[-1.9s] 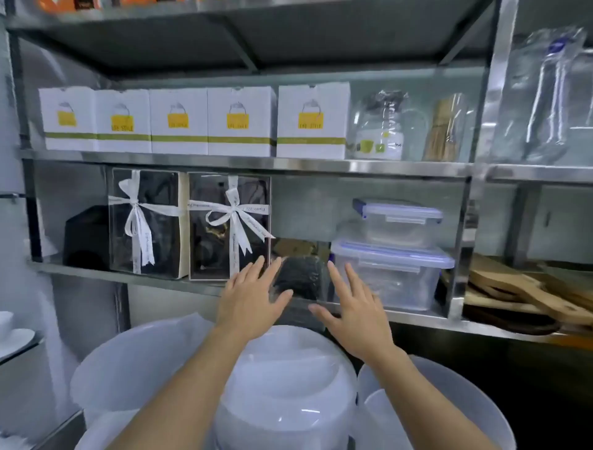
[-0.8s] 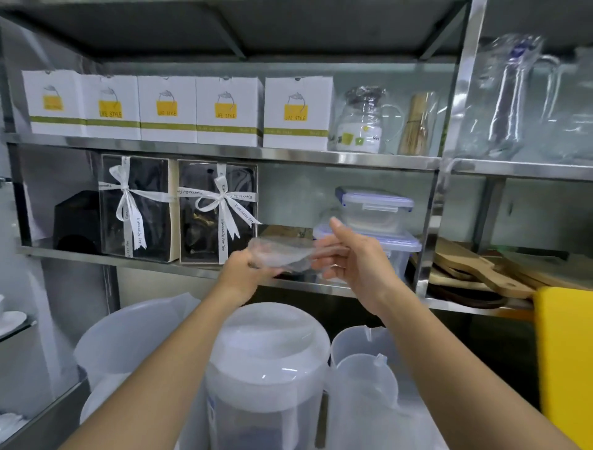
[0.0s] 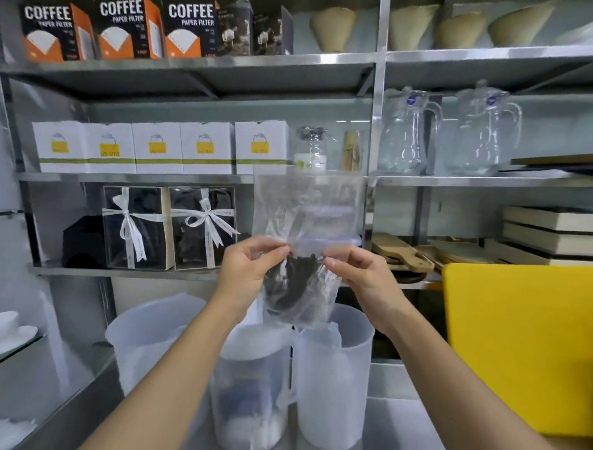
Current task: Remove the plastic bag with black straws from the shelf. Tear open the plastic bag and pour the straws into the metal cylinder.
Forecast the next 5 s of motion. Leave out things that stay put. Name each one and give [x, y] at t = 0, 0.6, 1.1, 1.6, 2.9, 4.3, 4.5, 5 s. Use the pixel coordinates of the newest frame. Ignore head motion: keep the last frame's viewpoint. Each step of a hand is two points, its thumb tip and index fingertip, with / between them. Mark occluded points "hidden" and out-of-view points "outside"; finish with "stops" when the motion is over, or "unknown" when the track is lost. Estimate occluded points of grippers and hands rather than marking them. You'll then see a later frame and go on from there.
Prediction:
clear plastic bag: [306, 249] [361, 402] outside outside [407, 395] outside outside outside
bundle of black straws: [296, 283] outside outside outside outside outside outside outside
left hand: [289, 249]/[292, 248] [342, 317]/[296, 297] outside/[370, 403] [347, 436]/[343, 412] [431, 360]/[341, 310] outside/[543, 288] [542, 353]/[458, 251] [490, 418]/[479, 416]
right hand: [324, 263]/[319, 258] [366, 317]/[378, 332] [366, 389]/[401, 411] [388, 421]/outside [496, 447]/[475, 423] outside outside outside

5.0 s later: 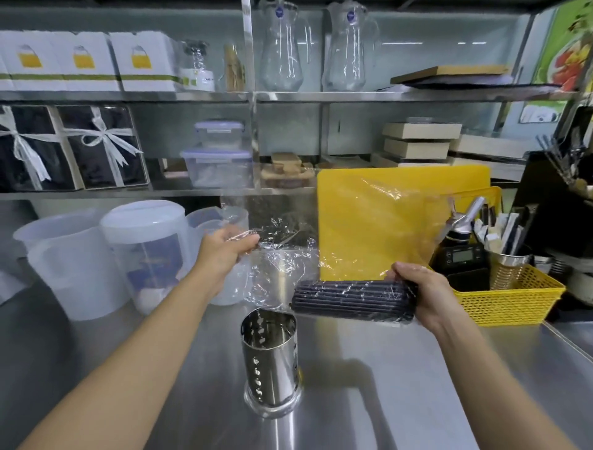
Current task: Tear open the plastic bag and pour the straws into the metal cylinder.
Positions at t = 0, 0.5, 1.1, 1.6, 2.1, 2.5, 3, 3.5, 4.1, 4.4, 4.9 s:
clear plastic bag: [334, 251] [339, 264] [330, 257] [309, 252] [310, 238] [303, 241] [295, 236] [257, 235] [229, 237] [222, 237] [222, 224]
bundle of black straws: [353, 301] [371, 303] [374, 287] [347, 284] [346, 282] [340, 282] [330, 284] [307, 279] [287, 293] [270, 317] [277, 322]
left hand: [259, 237]/[251, 235] [260, 278]/[252, 276] [254, 290]/[248, 288] [244, 305]/[238, 303] [233, 257]/[184, 221] [280, 208]/[282, 200] [260, 211]/[260, 216] [217, 228]/[216, 231] [190, 231]/[191, 232] [186, 228]/[187, 232] [177, 215]/[178, 218]
right hand: [391, 265]/[391, 272] [399, 261]/[399, 262] [391, 237]/[391, 242] [356, 221]/[358, 226] [350, 221]/[353, 227] [345, 221]/[346, 226] [376, 223]/[373, 225] [330, 200]/[328, 205] [321, 188]/[314, 188] [317, 179]/[311, 180] [308, 206]/[310, 188]

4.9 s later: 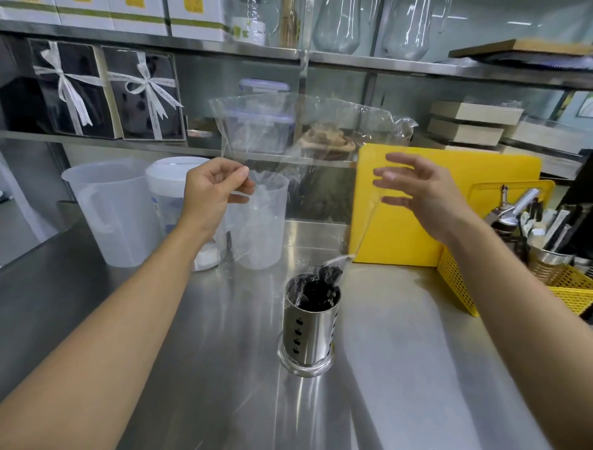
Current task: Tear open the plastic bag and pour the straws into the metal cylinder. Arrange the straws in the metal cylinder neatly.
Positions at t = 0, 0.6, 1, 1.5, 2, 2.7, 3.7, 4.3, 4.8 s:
clear plastic bag: [306, 181] [357, 121] [402, 212] [487, 378] [484, 430] [447, 368] stops
left hand: [246, 169]/[249, 172] [276, 89]/[276, 95] [337, 169]/[335, 171] [418, 305]/[398, 302] [408, 342]/[403, 336] [331, 256]/[339, 256] [327, 271]/[331, 259] [322, 268]/[323, 258] [323, 266]/[326, 255]
right hand: [382, 175]/[382, 156] [420, 144]/[428, 133] [488, 216]/[501, 193] [558, 358]/[556, 344] [535, 402]/[544, 395] [369, 292]/[370, 282] [330, 278]/[332, 273] [323, 274]/[322, 269] [323, 268]/[325, 266]

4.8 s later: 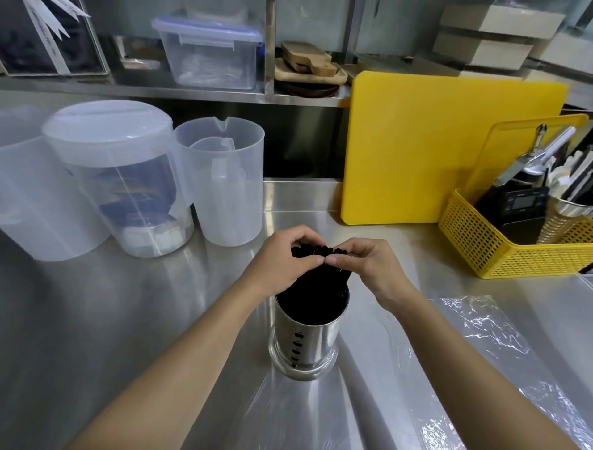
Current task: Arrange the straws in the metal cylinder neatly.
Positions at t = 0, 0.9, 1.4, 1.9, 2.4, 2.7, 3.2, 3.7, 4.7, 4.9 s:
small bunch of black straws: hidden hidden hidden hidden hidden [332, 254] [330, 227] [336, 229] hidden hidden
left hand: [325, 257]/[329, 245] [332, 257]/[332, 246] [330, 253]/[334, 246] [330, 238]/[333, 232] [343, 236]/[342, 226] [344, 240]/[349, 217] [344, 232]/[347, 212] [311, 191]/[314, 191] [310, 223]/[311, 222] [317, 241]/[316, 228]
right hand: [325, 259]/[328, 257] [328, 261]/[329, 262] [328, 261]/[329, 263] [334, 241]/[331, 236] [327, 247]/[325, 245] [330, 240]/[328, 242] [337, 218]/[335, 207] [333, 255]/[323, 215] [339, 231]/[345, 244] [344, 238]/[343, 246]

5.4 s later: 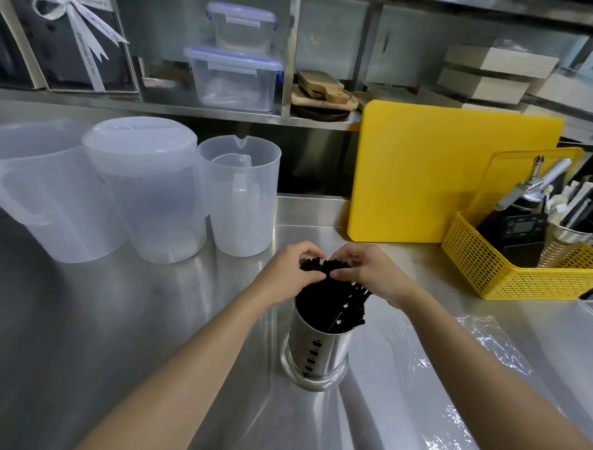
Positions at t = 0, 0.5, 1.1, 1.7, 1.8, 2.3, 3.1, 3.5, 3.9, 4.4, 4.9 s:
pair of black straws: hidden hidden hidden [320, 222] [321, 216] [354, 213] [358, 266] hidden hidden hidden hidden
single black straw: hidden hidden hidden hidden hidden hidden hidden hidden hidden [329, 253] [310, 223]
left hand: [325, 272]/[328, 256] [331, 277]/[330, 270] [333, 269]/[331, 267] [325, 193]/[324, 185] [319, 178]/[317, 173] [302, 210]/[301, 213] [320, 239]/[325, 238] [322, 241]/[325, 238] [328, 256]/[330, 249] [336, 245]/[337, 242] [281, 190]/[283, 192]
right hand: [329, 273]/[328, 265] [328, 275]/[327, 268] [329, 277]/[325, 267] [321, 248]/[314, 246] [325, 244]/[319, 244] [382, 244]/[348, 210] [337, 276]/[342, 280] [352, 248]/[350, 250] [336, 270]/[332, 269] [329, 232]/[331, 231] [345, 248]/[328, 225]

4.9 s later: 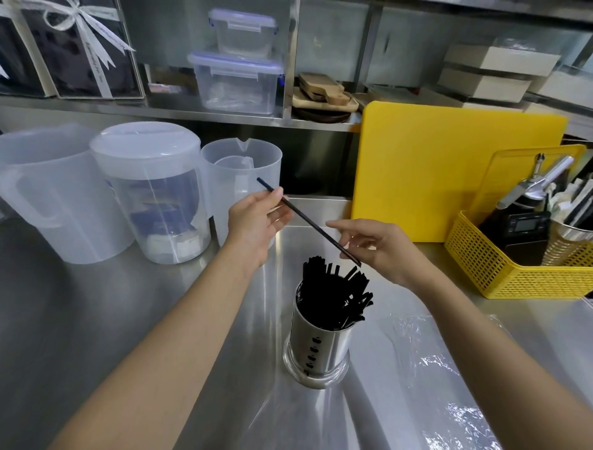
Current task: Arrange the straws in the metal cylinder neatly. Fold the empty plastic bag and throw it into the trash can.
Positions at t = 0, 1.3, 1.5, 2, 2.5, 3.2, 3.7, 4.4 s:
single black straw: hidden [320, 257] [320, 257] [325, 250] [340, 236] hidden hidden hidden
left hand: [281, 190]/[282, 192] [323, 269]/[325, 244] [324, 269]/[324, 243] [338, 237]/[337, 224] [305, 188]/[302, 184] [307, 240]/[309, 242] [441, 294]/[436, 285] [460, 416]/[421, 365]
right hand: [344, 246]/[326, 224] [323, 264]/[317, 261] [319, 263]/[314, 261] [326, 226]/[327, 223] [333, 243]/[326, 207] [346, 261]/[348, 267] [424, 311]/[425, 319] [522, 399]/[542, 383]

